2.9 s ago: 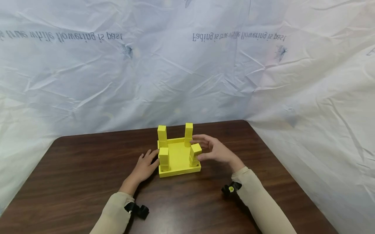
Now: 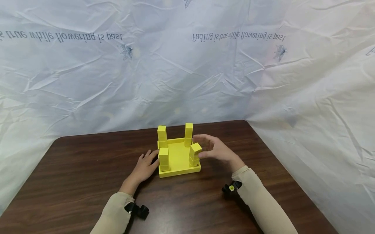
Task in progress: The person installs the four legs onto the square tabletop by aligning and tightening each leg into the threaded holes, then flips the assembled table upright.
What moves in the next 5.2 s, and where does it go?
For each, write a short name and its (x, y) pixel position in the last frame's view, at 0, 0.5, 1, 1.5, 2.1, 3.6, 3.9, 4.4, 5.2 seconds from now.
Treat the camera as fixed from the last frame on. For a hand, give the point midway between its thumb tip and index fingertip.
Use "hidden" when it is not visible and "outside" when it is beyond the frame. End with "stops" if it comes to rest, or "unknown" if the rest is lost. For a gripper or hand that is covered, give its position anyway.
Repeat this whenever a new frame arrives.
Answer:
right hand: (196, 147) (193, 150) (193, 150) (193, 150) (194, 147) (191, 149) (194, 150) (193, 154) (192, 154)

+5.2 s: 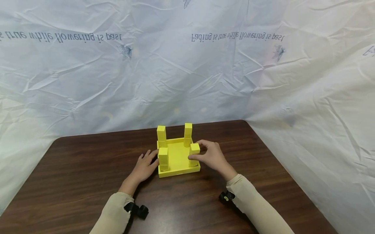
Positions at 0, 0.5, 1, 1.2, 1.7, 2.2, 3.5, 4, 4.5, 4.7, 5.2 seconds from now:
right hand: (191, 154) (191, 152) (194, 152) (194, 153) (192, 154) (193, 156) (192, 155) (195, 151) (192, 159) (192, 161) (190, 162)

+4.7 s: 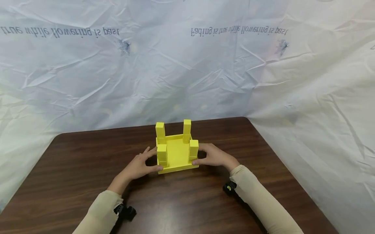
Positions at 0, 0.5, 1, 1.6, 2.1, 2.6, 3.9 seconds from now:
yellow table leg: (193, 151) (193, 151) (193, 149) (196, 142) (195, 132) (193, 131) (192, 132)
left hand: (161, 160) (163, 162) (162, 158) (160, 154) (161, 143) (160, 142) (157, 158)
right hand: (191, 159) (189, 159) (189, 158) (194, 155) (195, 146) (193, 143) (200, 151)

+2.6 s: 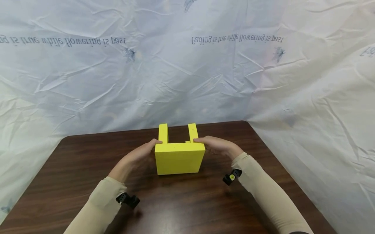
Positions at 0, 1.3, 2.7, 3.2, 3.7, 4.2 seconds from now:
yellow square tabletop with attached legs: (179, 158) (181, 160) (179, 153) (178, 148) (178, 144) (178, 147)
left hand: (162, 143) (159, 158) (162, 160) (158, 155) (159, 152) (162, 152)
right hand: (194, 144) (200, 152) (197, 157) (198, 150) (198, 146) (202, 150)

